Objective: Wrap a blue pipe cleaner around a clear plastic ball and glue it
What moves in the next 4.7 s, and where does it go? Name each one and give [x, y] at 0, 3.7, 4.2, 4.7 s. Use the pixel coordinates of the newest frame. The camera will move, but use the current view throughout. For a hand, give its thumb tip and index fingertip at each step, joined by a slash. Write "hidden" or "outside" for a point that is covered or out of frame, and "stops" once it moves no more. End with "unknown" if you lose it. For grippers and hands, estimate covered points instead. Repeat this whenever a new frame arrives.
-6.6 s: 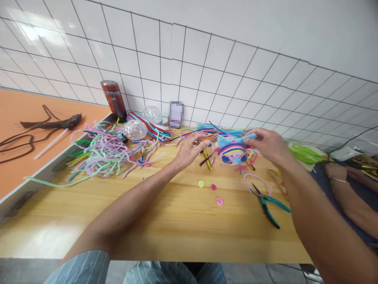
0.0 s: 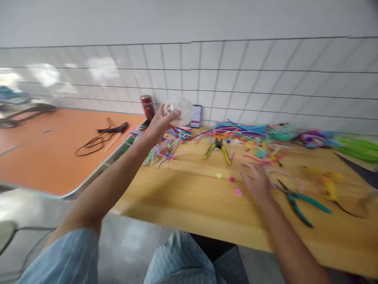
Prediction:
pink and purple pipe-cleaner fish with blue fins: [314, 140] [309, 133] [309, 131] [307, 130]
right hand: [240, 169]/[240, 166] [298, 137]/[314, 127] [307, 128]/[325, 123] [305, 124]/[314, 122]

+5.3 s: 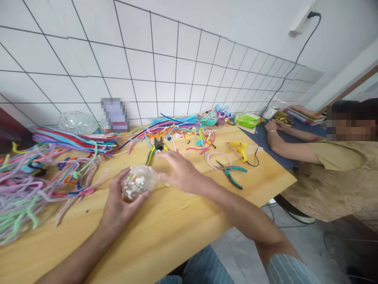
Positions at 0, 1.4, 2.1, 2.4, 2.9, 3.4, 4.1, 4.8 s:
clear plastic ball with confetti: [139, 182] [151, 188] [151, 186] [157, 189] [160, 184] [155, 180] [153, 184] [155, 189]
left hand: [146, 187]/[128, 170] [159, 201]/[147, 177] [164, 204]/[148, 173] [166, 216]/[148, 173] [161, 211]/[147, 170] [142, 191]/[152, 172] [159, 202]/[145, 171] [163, 212]/[140, 176]
right hand: [156, 177]/[149, 157] [189, 186]/[187, 180] [158, 195]/[155, 172] [157, 203]/[157, 171] [168, 176]/[161, 169] [162, 180]/[157, 169] [160, 189]/[155, 171] [164, 200]/[159, 171]

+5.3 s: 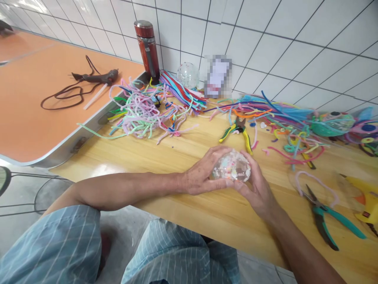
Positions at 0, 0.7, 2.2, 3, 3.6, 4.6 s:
clear plastic ball with confetti: [232, 168] [230, 168] [232, 161] [232, 162] [231, 162] [228, 159]
left hand: [230, 188]/[235, 149] [229, 191]/[230, 145] [229, 183]/[226, 143] unknown
right hand: [232, 180]/[238, 152] [223, 184]/[246, 153] [234, 181]/[243, 150] [251, 172]/[244, 149] [252, 171]/[237, 150] [234, 172]/[242, 147]

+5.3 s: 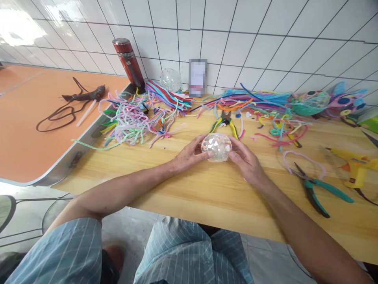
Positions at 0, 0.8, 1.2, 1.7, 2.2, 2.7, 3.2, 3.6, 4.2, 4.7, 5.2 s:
clear plastic ball with confetti: [216, 147] [216, 146] [215, 147] [215, 146] [212, 138] [217, 150] [216, 152] [218, 154] [221, 153] [216, 148] [211, 150]
left hand: [214, 154]/[213, 136] [216, 158]/[209, 137] [215, 161]/[209, 136] [214, 156]/[209, 136] [203, 135]/[207, 138] [216, 167]/[213, 138] [218, 171]/[213, 140] [218, 176]/[216, 142] [214, 167]/[218, 142] [212, 169]/[214, 133] [212, 167]/[211, 134]
right hand: [228, 152]/[225, 137] [227, 153]/[227, 137] [224, 159]/[223, 147] [232, 152]/[230, 140] [233, 151]/[231, 140] [223, 159]/[226, 141] [221, 165]/[227, 144] [221, 169]/[226, 142] [223, 166]/[228, 139] [222, 161]/[227, 140] [220, 162]/[220, 143]

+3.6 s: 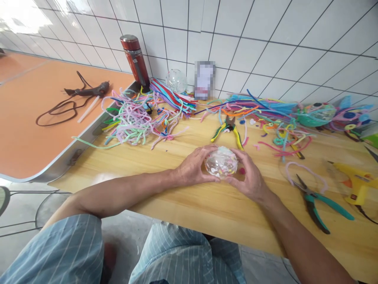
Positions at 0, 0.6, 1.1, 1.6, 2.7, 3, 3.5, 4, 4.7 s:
clear plastic ball with confetti: [221, 162] [224, 160] [220, 155] [214, 157] [224, 155] [225, 155] [225, 153] stops
yellow hot glue gun: [357, 177] [357, 177] [357, 177] [357, 177] [357, 177] [361, 178] [324, 168] [278, 156] [276, 161]
left hand: [220, 183]/[219, 149] [216, 174]/[222, 149] [214, 176]/[219, 141] [213, 173]/[215, 141] [223, 169]/[225, 139] [224, 169]/[225, 140] [223, 168]/[227, 137] [227, 174]/[226, 138] [226, 169]/[226, 135]
right hand: [223, 177]/[230, 149] [225, 174]/[232, 147] [224, 169]/[231, 147] [223, 170]/[224, 150] unknown

